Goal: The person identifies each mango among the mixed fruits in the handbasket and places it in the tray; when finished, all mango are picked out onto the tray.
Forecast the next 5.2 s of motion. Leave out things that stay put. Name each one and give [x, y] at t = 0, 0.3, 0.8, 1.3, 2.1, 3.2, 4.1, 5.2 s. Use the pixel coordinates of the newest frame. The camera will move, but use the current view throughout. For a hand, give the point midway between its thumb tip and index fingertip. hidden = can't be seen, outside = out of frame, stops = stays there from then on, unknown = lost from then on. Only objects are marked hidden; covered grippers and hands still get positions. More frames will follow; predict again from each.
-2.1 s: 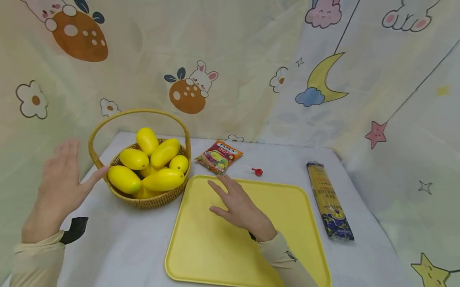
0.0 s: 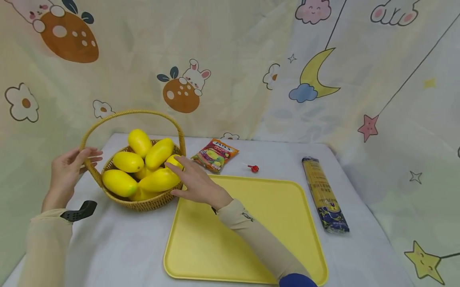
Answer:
yellow mango: [160, 180] [160, 180] [158, 182] [157, 183] [167, 166] [199, 179] [199, 183] [204, 183]
right hand: [168, 180] [164, 182] [160, 185] [161, 184] [173, 169] [202, 179] [202, 182] [195, 174]

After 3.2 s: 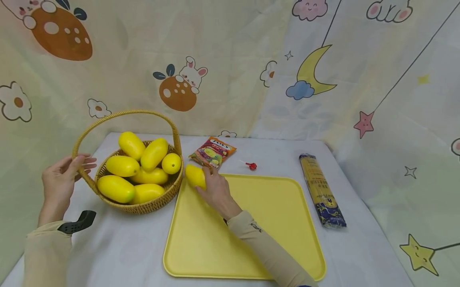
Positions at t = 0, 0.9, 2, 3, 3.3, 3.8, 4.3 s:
right hand: [200, 178] [200, 181] [193, 173] [167, 166] stops

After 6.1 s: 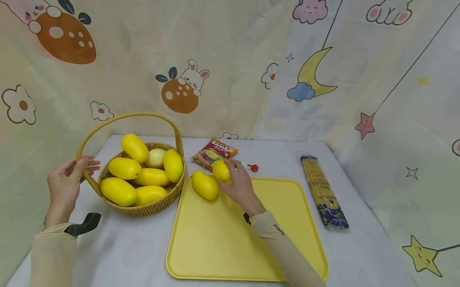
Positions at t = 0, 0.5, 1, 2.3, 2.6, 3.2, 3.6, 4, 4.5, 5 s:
yellow mango: [221, 171] [221, 178] [219, 183] stops
right hand: [222, 170] [223, 179] [222, 185] [199, 170] [184, 167] [168, 168] stops

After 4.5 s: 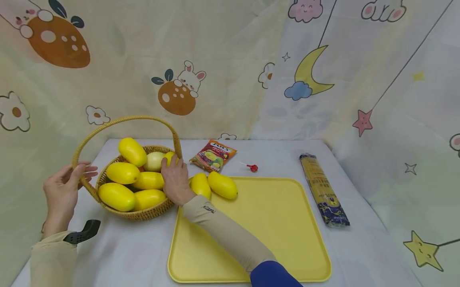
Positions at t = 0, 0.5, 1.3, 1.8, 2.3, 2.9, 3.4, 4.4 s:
yellow mango: [170, 163] [171, 165] [173, 167] [198, 162] [226, 167] [240, 177] [238, 181] [237, 185]
right hand: [166, 170] [166, 169] [172, 169] [199, 165] [228, 168] [242, 177] [240, 182] [238, 187]

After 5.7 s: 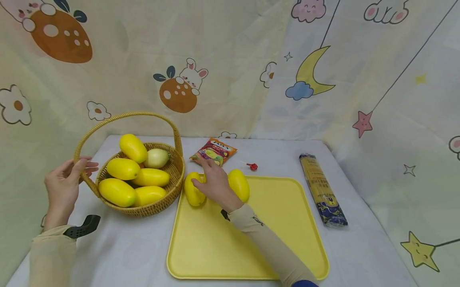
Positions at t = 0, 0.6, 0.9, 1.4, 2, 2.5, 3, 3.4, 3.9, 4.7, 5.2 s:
yellow mango: [123, 168] [123, 168] [123, 168] [123, 168] [123, 168] [123, 168] [123, 169] [127, 166] [141, 161] [182, 163] [218, 166]
right hand: [195, 171] [155, 173] [142, 176] [131, 173] [125, 170] [123, 171] [123, 171] [128, 169] [143, 165] [185, 167] [222, 172]

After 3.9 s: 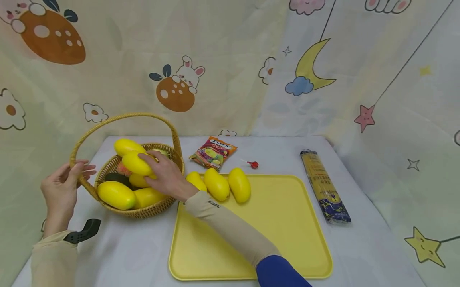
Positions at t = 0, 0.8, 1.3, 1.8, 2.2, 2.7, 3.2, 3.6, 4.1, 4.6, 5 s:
yellow mango: [139, 163] [180, 164] [217, 166] [245, 173] [259, 177] [258, 182] [258, 186] stops
right hand: [141, 167] [184, 168] [222, 171] [250, 177] [263, 181] [262, 186] [259, 191] [259, 186] [249, 180] [216, 174] [186, 170]

